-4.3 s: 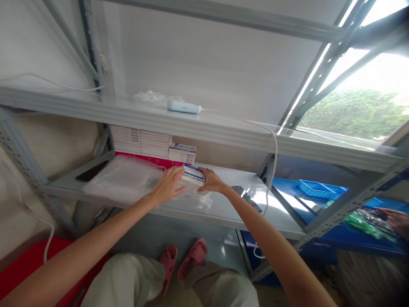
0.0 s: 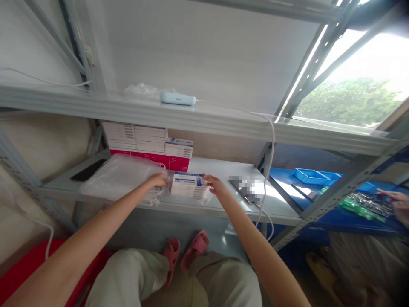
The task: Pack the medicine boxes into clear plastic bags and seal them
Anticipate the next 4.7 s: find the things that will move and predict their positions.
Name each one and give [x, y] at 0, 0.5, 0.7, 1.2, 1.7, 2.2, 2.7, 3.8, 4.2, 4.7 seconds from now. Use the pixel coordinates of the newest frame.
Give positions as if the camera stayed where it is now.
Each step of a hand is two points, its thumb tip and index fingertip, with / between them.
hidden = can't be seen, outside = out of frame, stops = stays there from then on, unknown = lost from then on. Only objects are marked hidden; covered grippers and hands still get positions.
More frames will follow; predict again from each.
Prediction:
stack of white and blue medicine boxes: [188, 185] [186, 182] [187, 182] [190, 186] [193, 187] [193, 188] [193, 187] [192, 187] [193, 190] [201, 192]
clear plastic bag: [187, 192] [184, 188] [185, 187] [187, 189] [189, 189] [189, 190] [188, 190] [190, 189] [191, 191] [197, 191]
left hand: [166, 185]/[165, 181] [176, 177]/[172, 179] [172, 175]/[170, 176] [170, 175]/[176, 173] [182, 176]/[187, 177] [184, 173]/[184, 178] [183, 174]/[189, 174] [175, 181]/[178, 179] [170, 185]/[170, 186] [177, 175]/[177, 176]
right hand: [203, 178]/[201, 176] [193, 188]/[200, 171] [194, 188]/[202, 172] [197, 192]/[208, 176] [199, 194]/[209, 177] [200, 195]/[209, 179] [201, 195]/[208, 180] [201, 197]/[209, 180] [209, 192]/[213, 179] [224, 180]/[221, 174]

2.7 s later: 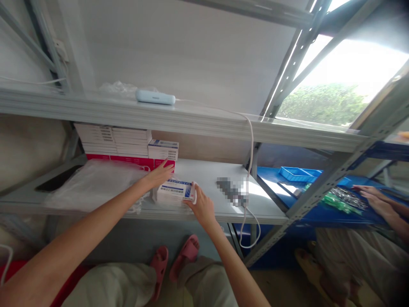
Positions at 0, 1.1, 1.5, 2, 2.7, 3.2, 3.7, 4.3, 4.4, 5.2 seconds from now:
stack of white and blue medicine boxes: [174, 193] [172, 193] [172, 196] [179, 198] [179, 198] [179, 198] [179, 198] [177, 198] [176, 198] [182, 198]
clear plastic bag: [173, 195] [173, 195] [173, 198] [180, 197] [181, 194] [187, 200] [184, 192] [173, 192] [171, 191] [178, 190]
left hand: [167, 178]/[174, 178] [157, 186]/[161, 184] [150, 192]/[151, 192] [157, 180]/[158, 181] [161, 177]/[165, 176] [186, 188]/[187, 183] [184, 172]/[183, 167] [157, 167]/[158, 165] [156, 165]/[161, 161] [198, 166]/[191, 168]
right hand: [185, 200]/[194, 183] [185, 202]/[194, 183] [193, 196]/[197, 183] [208, 183]/[206, 177] [210, 180]/[205, 177] [208, 190]/[206, 205] [208, 189]/[206, 198] [194, 186]/[206, 168] [199, 178]/[202, 166] [187, 173]/[186, 178]

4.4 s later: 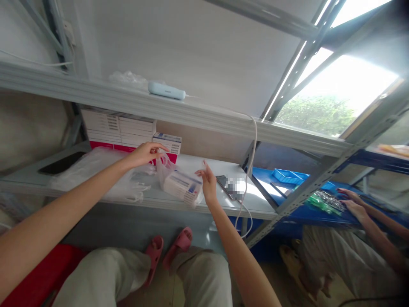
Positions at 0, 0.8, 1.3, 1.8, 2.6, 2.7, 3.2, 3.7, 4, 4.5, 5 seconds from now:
stack of white and blue medicine boxes: [182, 187] [185, 188] [185, 188] [185, 188] [185, 188] [185, 188] [185, 188] [185, 188] [185, 188] [186, 188] [179, 207]
clear plastic bag: [177, 181] [182, 181] [186, 181] [187, 183] [185, 186] [185, 186] [185, 186] [185, 186] [186, 187] [184, 188] [178, 205]
left hand: [164, 155]/[167, 152] [202, 160]/[195, 161] [193, 168]/[195, 164] [187, 164]/[191, 161] [190, 174]/[192, 171] [190, 176]/[191, 175] [191, 177]/[194, 174] [177, 169]/[180, 171] [181, 169]/[181, 168] [175, 211]/[172, 209] [173, 207]/[172, 201]
right hand: [203, 171]/[205, 160] [191, 166]/[190, 171] [195, 165]/[188, 166] [197, 164]/[192, 173] [196, 177]/[191, 174] [195, 177]/[191, 175] [194, 176]/[192, 175] [195, 194]/[192, 191] [194, 201]/[196, 187] [191, 204]/[204, 175] [187, 230]/[201, 204]

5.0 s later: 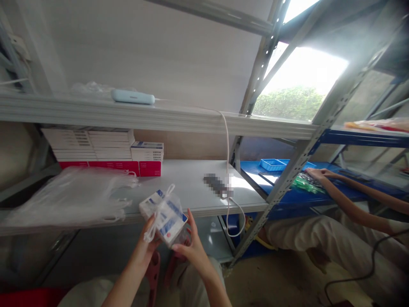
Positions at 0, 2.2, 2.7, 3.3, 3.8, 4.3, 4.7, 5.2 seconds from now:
stack of white and blue medicine boxes: [165, 217] hidden [227, 162] stops
clear plastic bag: [164, 216] hidden [227, 161] stops
clear plastic bag: hidden hidden hidden hidden [71, 195] [70, 187] [145, 182] [162, 196]
left hand: [157, 220]/[158, 213] [173, 186]/[173, 186] [176, 187]/[180, 186] [93, 208]/[97, 192] [93, 208]/[95, 211] [42, 177]/[57, 179] [97, 206]/[98, 190] [145, 210]/[154, 203]

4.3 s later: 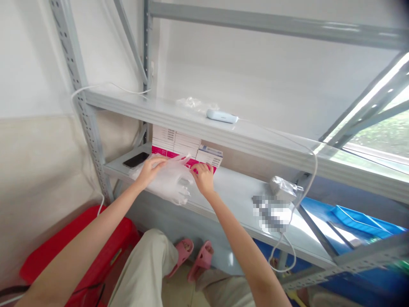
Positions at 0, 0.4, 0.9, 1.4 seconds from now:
clear plastic bag: [171, 171] [212, 184] [220, 200] [217, 206]
left hand: [167, 163]/[169, 164] [190, 192]/[192, 182] [204, 205]/[210, 202] [218, 211]/[220, 203]
right hand: [192, 170]/[191, 171] [217, 190]/[217, 189] [231, 203]/[227, 202] [236, 209]/[227, 199]

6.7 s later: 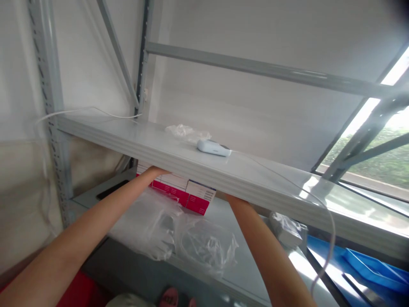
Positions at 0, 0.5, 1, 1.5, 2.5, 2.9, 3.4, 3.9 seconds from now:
clear plastic bag: [206, 245] [206, 245] [206, 245] [206, 245] [206, 229] [204, 226] [212, 230] [211, 235]
stack of white and blue medicine boxes: hidden hidden [209, 209] [215, 234] [208, 240] stops

